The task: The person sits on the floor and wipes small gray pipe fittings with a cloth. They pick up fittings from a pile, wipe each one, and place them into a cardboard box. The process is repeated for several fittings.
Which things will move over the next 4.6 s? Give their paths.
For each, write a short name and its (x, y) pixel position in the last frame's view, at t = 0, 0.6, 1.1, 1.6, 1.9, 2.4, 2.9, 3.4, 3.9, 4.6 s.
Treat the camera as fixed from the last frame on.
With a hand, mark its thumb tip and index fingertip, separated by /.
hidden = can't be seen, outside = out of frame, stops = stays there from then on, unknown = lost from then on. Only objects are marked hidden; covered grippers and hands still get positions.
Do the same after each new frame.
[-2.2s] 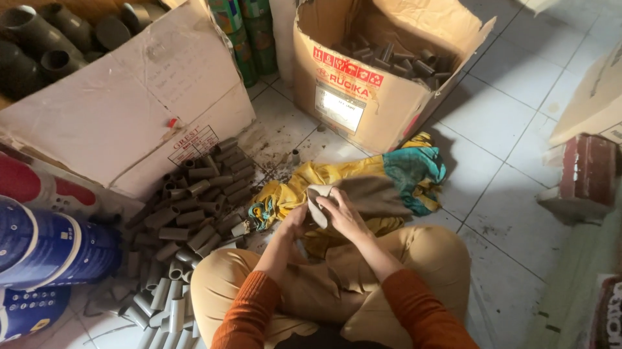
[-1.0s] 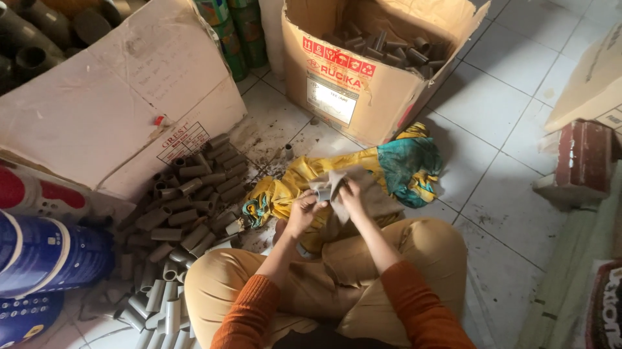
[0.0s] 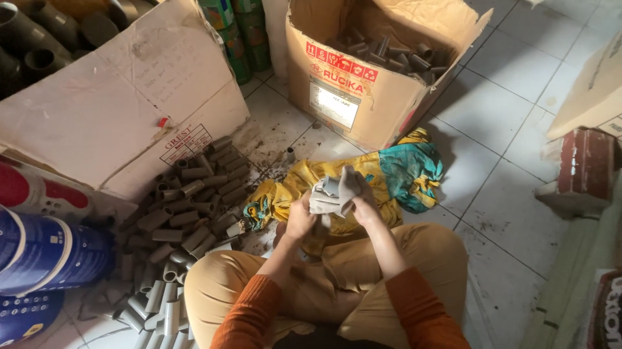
light gray wiping cloth: (335, 196) (339, 194) (336, 206) (322, 202) (333, 201) (320, 204) (322, 214) (321, 209) (325, 207) (334, 202)
small gray pipe fitting: (329, 186) (322, 198) (326, 198) (316, 201) (318, 200) (304, 189) (306, 186) (300, 184) (306, 189) (324, 196)
left hand: (324, 206)/(320, 197) (329, 205)/(320, 187) (326, 206)/(325, 192) (317, 195)/(315, 189) (324, 204)/(319, 188) (299, 188)/(294, 177) (309, 192)/(299, 171) (309, 188)/(302, 178) (303, 187)/(296, 176) (327, 202)/(319, 192)
right hand: (338, 185)/(346, 171) (333, 179)/(336, 173) (338, 199)/(336, 182) (320, 204)/(323, 192) (331, 192)/(332, 192) (319, 207)/(321, 206) (308, 208)/(314, 204) (321, 207)/(319, 200) (322, 205)/(328, 204) (327, 198)/(332, 194)

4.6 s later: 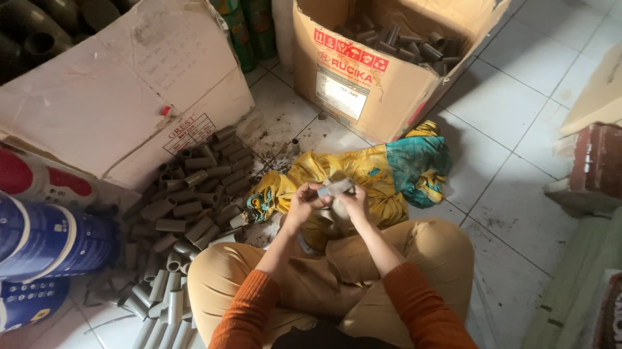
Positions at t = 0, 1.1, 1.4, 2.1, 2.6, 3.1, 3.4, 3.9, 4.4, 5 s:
light gray wiping cloth: (339, 199) (367, 191) (375, 195) (375, 195) (375, 195) (371, 181) (385, 179) (375, 156) (362, 167) (377, 163)
left hand: (332, 197)/(323, 186) (326, 194)/(319, 183) (328, 194)/(322, 179) (327, 198)/(321, 189) (328, 207)/(327, 198) (328, 218)/(332, 207) (329, 220)/(332, 205) (365, 162)/(380, 147) (370, 165)/(371, 127) (380, 168)/(378, 119)
right hand: (332, 193)/(337, 188) (368, 186)/(380, 157) (345, 183)/(346, 169) (367, 148)/(376, 137) (365, 190)/(366, 185) (390, 168)/(392, 156) (351, 201)/(341, 193) (377, 162)/(392, 147) (369, 166)/(371, 151) (395, 156)/(400, 145)

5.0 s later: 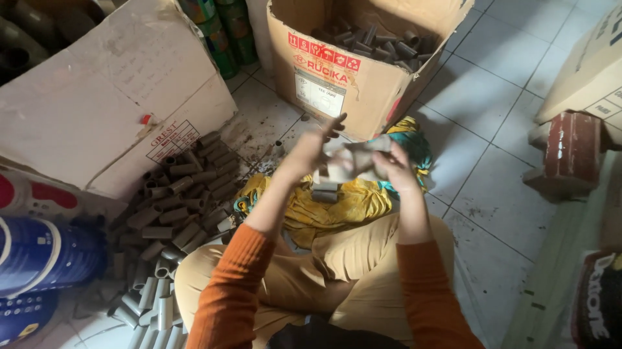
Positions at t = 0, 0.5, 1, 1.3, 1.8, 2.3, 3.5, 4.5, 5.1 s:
light gray wiping cloth: (355, 161) (349, 160) (377, 167) (378, 158) (373, 161) (325, 187) (332, 201) (322, 196) (322, 201)
small gray pipe fitting: (325, 186) (325, 186) (300, 184) (290, 183) (278, 182) (295, 184) (314, 194) (309, 198) (306, 186)
left hand: (351, 164)/(347, 118) (370, 131)/(372, 121) (335, 183)/(313, 164) (327, 187)/(305, 171) (278, 180)/(276, 177) (296, 196)/(281, 164) (322, 216)/(308, 179) (319, 218)/(309, 180) (316, 211)/(300, 178)
right hand: (369, 152)/(373, 142) (400, 141)/(390, 143) (394, 141)/(387, 141) (448, 164)/(440, 160) (415, 175)/(408, 165) (309, 165)/(311, 150) (305, 208)/(315, 170) (318, 176)/(318, 179) (299, 205)/(308, 166)

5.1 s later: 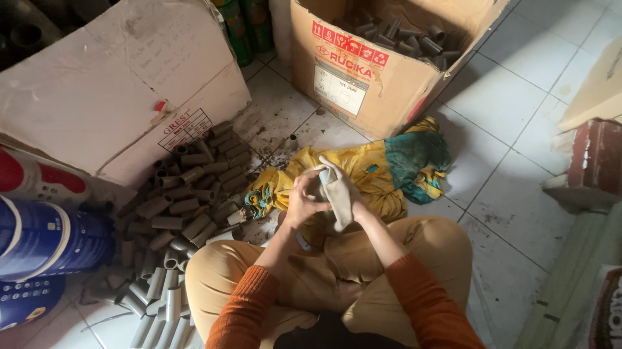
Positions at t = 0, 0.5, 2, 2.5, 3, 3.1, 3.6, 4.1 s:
light gray wiping cloth: (338, 196) (347, 193) (338, 197) (333, 199) (344, 198) (361, 187) (340, 200) (343, 196)
small gray pipe fitting: (326, 180) (335, 189) (327, 187) (329, 182) (334, 184) (325, 182) stops
right hand: (316, 199)/(327, 160) (340, 181)/(341, 176) (335, 185)/(332, 165) (327, 190)/(331, 163) (333, 183)/(336, 160) (338, 183)/(342, 157) (332, 184)/(332, 166) (345, 176)/(339, 173)

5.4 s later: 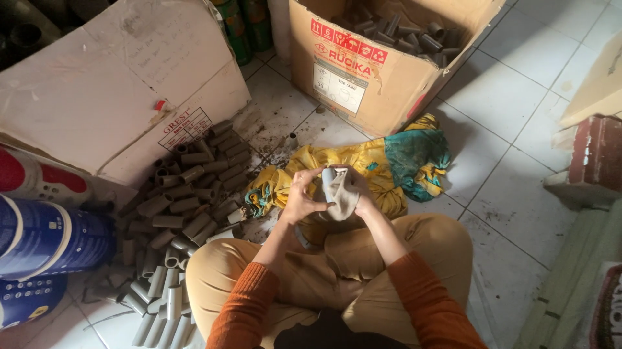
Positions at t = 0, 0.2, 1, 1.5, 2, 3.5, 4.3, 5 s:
light gray wiping cloth: (343, 195) (340, 195) (340, 193) (334, 194) (347, 197) (344, 198) (341, 194) (329, 211)
small gray pipe fitting: (328, 184) (328, 191) hidden hidden (321, 179) (323, 181) (323, 181) (305, 187)
left hand: (329, 207)/(320, 170) (334, 213)/(327, 174) (338, 212)/(330, 174) (339, 213)/(328, 172) (336, 198)/(315, 161) (325, 187)/(326, 172) (315, 178)/(316, 174) (308, 177)/(303, 178)
right hand: (329, 177)/(326, 165) (339, 173)/(333, 172) (339, 168)/(335, 165) (334, 173)/(334, 167) (349, 158)/(343, 172) (339, 175)/(339, 173) (333, 179)/(348, 156) (323, 213)/(319, 207)

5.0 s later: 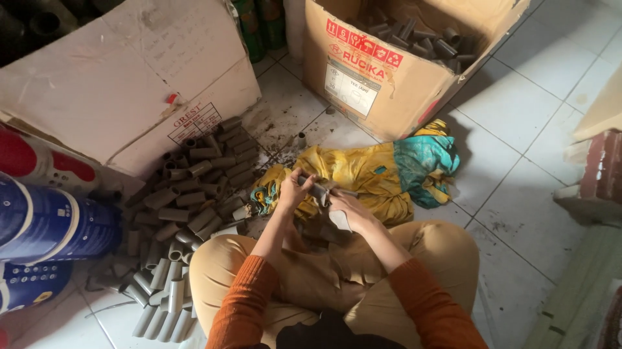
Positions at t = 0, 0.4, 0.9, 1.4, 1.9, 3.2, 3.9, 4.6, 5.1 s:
light gray wiping cloth: (335, 211) (333, 209) (341, 196) (341, 208) (336, 210) (354, 197) (359, 196) (394, 80) (427, 138)
small gray pipe fitting: (311, 186) (313, 172) (307, 175) (311, 184) (311, 175) (331, 185) (326, 172) (399, 23) hidden
left hand: (316, 176)/(310, 177) (317, 177)/(305, 156) (318, 181)/(311, 163) (320, 189)/(322, 174) (311, 171)/(304, 167) (337, 195)/(331, 176) (315, 172)/(319, 175) (320, 180)/(322, 177) (334, 191)/(336, 182)
right hand: (329, 213)/(325, 207) (322, 202)/(317, 208) (324, 200)/(324, 193) (326, 204)/(327, 206) (321, 202)/(319, 204) (345, 163)/(344, 180) (340, 184)/(340, 168) (430, 44)/(419, 36) (451, 125)/(450, 113)

